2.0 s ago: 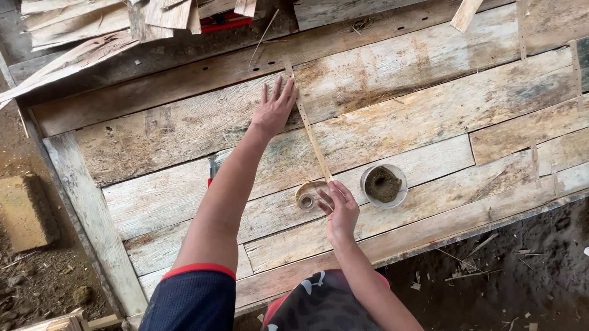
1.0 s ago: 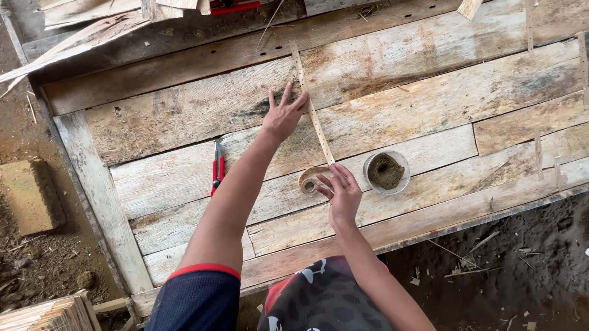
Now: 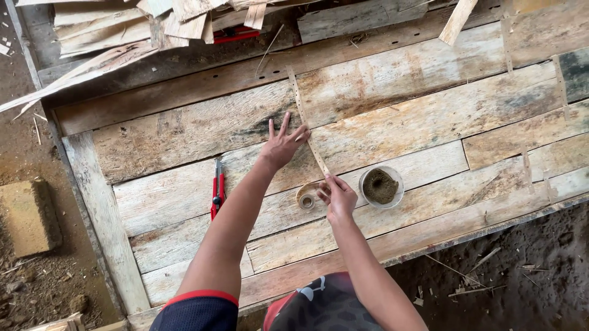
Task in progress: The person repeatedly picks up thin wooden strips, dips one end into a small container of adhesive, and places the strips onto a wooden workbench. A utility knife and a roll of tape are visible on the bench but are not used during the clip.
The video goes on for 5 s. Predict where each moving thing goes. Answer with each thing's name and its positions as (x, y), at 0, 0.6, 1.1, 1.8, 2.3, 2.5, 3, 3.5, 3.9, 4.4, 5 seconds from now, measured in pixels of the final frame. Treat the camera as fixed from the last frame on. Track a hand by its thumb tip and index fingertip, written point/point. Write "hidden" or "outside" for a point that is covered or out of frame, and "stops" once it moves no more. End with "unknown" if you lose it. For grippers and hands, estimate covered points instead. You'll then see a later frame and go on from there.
strip of brown paper tape: (313, 147) (314, 149) (310, 156) (319, 173) (328, 189) (324, 194) (315, 200) (299, 218) (277, 246) (258, 237) (245, 241)
left hand: (288, 150)/(308, 137) (290, 150)/(309, 138) (292, 148)/(309, 138) (296, 152)/(312, 138) (305, 157)/(303, 152) (310, 174)/(313, 171) (295, 188)/(294, 182) (276, 217)/(274, 212) (252, 246)/(234, 238) (236, 231)/(233, 227) (232, 220)/(232, 217)
right hand: (326, 176)/(330, 176) (320, 173)/(324, 174) (310, 178)/(309, 178) (298, 200)/(300, 198) (346, 203)/(340, 203) (344, 212)/(338, 211) (342, 218)/(340, 213) (321, 226)/(325, 213) (298, 241)/(300, 235) (279, 247)/(282, 244) (256, 264)/(260, 261)

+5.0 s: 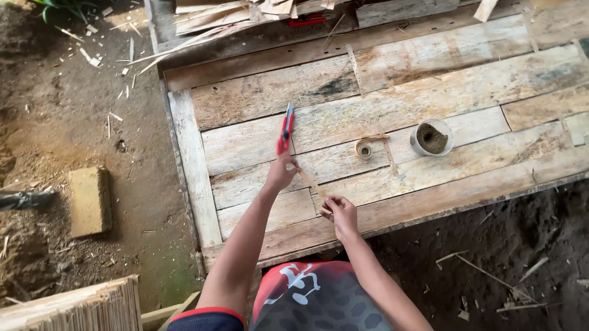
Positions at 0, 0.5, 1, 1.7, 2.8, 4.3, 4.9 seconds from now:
strip of brown paper tape: (312, 183) (314, 195) (314, 201) (314, 201) (311, 198) (314, 201) (312, 196)
left hand: (299, 168)/(299, 166) (308, 176)/(308, 174) (308, 182)/(308, 179) (308, 182)/(307, 179) (295, 201)/(311, 186) (299, 205)/(312, 188) (307, 197)/(311, 194)
right hand: (325, 199)/(327, 198) (320, 214)/(323, 213) (317, 221)/(319, 222) (317, 220)/(319, 221) (320, 216)/(307, 196) (324, 235)/(314, 217) (328, 222)/(326, 221)

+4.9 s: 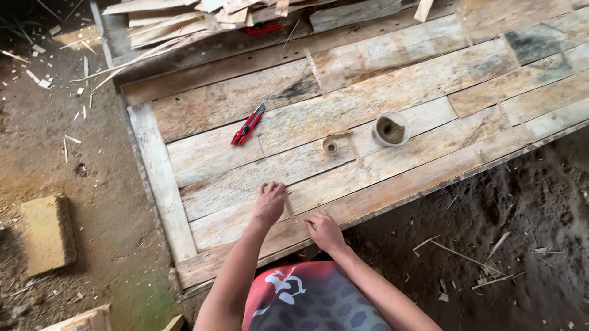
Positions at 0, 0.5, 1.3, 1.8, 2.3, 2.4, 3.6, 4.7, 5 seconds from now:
roll of brown paper tape: (331, 147) (331, 147) (328, 150) (348, 144) (369, 157) (371, 160) (368, 158) (366, 157) (362, 161)
strip of brown paper tape: hidden hidden hidden hidden (345, 148) (344, 147) (344, 160) (355, 155) (354, 156)
left hand: (281, 200)/(286, 197) (323, 156)/(315, 153) (321, 148)/(317, 150) (342, 137)/(334, 132) (336, 134)/(330, 129) (338, 136)/(331, 131) (331, 161)/(325, 143) (351, 167)/(355, 153) (352, 167)/(357, 149)
right hand: (304, 222)/(302, 222) (355, 173)/(349, 174) (334, 156)/(333, 145) (350, 151)/(349, 140) (363, 162)/(365, 161) (365, 162)/(369, 164) (361, 164)/(359, 160) stops

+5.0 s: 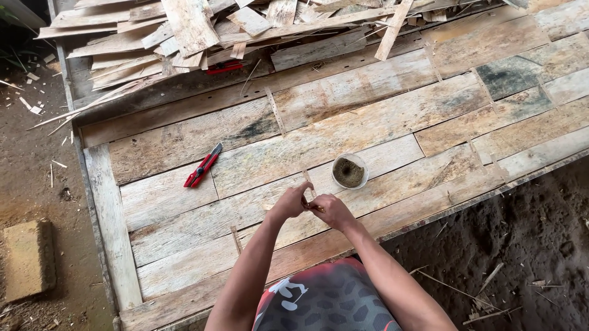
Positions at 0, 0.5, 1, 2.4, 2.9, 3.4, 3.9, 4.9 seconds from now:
roll of brown paper tape: (315, 206) (316, 201) (313, 202) (362, 206) (362, 206) (362, 206) (362, 206) hidden
strip of brown paper tape: (307, 200) (288, 207) (306, 194) (341, 165) (357, 175) (373, 175) (417, 150) (424, 141)
left hand: (307, 210)/(313, 191) (294, 203)/(294, 179) (308, 207)/(312, 178) (350, 196)/(352, 166) (350, 192)/(350, 162) (355, 198)/(352, 166) (369, 150)/(365, 156) (407, 128)/(408, 124)
right hand: (309, 210)/(309, 208) (305, 208)/(307, 194) (310, 204)/(307, 199) (358, 178)/(365, 175) (368, 180)/(378, 176) (392, 174)/(404, 169) (436, 156)/(446, 153) (439, 160)/(440, 161)

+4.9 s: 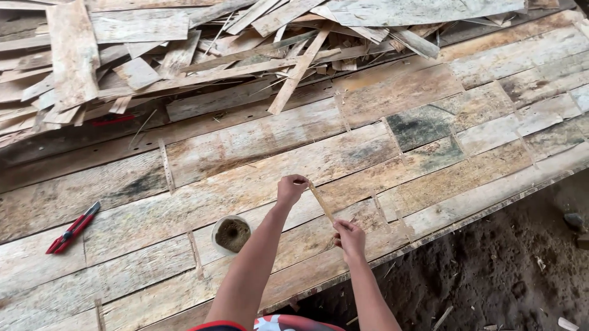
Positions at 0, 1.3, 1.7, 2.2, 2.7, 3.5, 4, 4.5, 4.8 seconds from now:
left hand: (307, 186)/(308, 181) (312, 186)/(312, 186) (307, 199)/(317, 187) (303, 205)/(315, 194) (305, 207)/(318, 192) (314, 213)/(322, 199) (316, 218)/(327, 207) (310, 204)/(318, 184) (309, 203)/(317, 186)
right hand: (332, 224)/(336, 224) (328, 222)/(330, 221) (329, 222)/(332, 222) (327, 208)/(318, 189) (331, 219)/(320, 203) (333, 229)/(324, 211) (332, 238)/(325, 217) (332, 241)/(325, 219) (333, 234)/(326, 214)

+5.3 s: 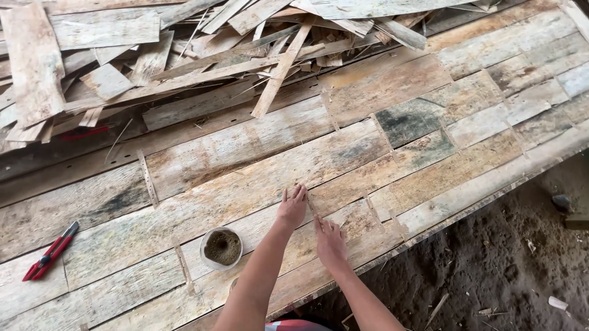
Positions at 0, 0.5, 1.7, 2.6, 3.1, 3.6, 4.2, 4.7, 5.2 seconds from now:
roll of brown paper tape: (234, 284) (234, 284) (234, 284) (239, 288) (213, 298) (180, 311) (171, 319) (175, 306) (175, 307)
left hand: (300, 209)/(307, 194) (301, 206)/(308, 193) (284, 259)/(302, 244) (191, 313)/(197, 304) (183, 316)/(186, 302) (165, 318)/(167, 301) (139, 323)/(145, 296) (136, 308)/(135, 281) (137, 285)/(142, 277)
right hand: (322, 241)/(315, 218) (320, 236)/(314, 215) (322, 249)/(313, 222) (226, 307)/(233, 275) (204, 314)/(204, 294) (170, 328)/(167, 302) (158, 329)/(163, 320) (160, 313)/(164, 315) (161, 311)/(163, 314)

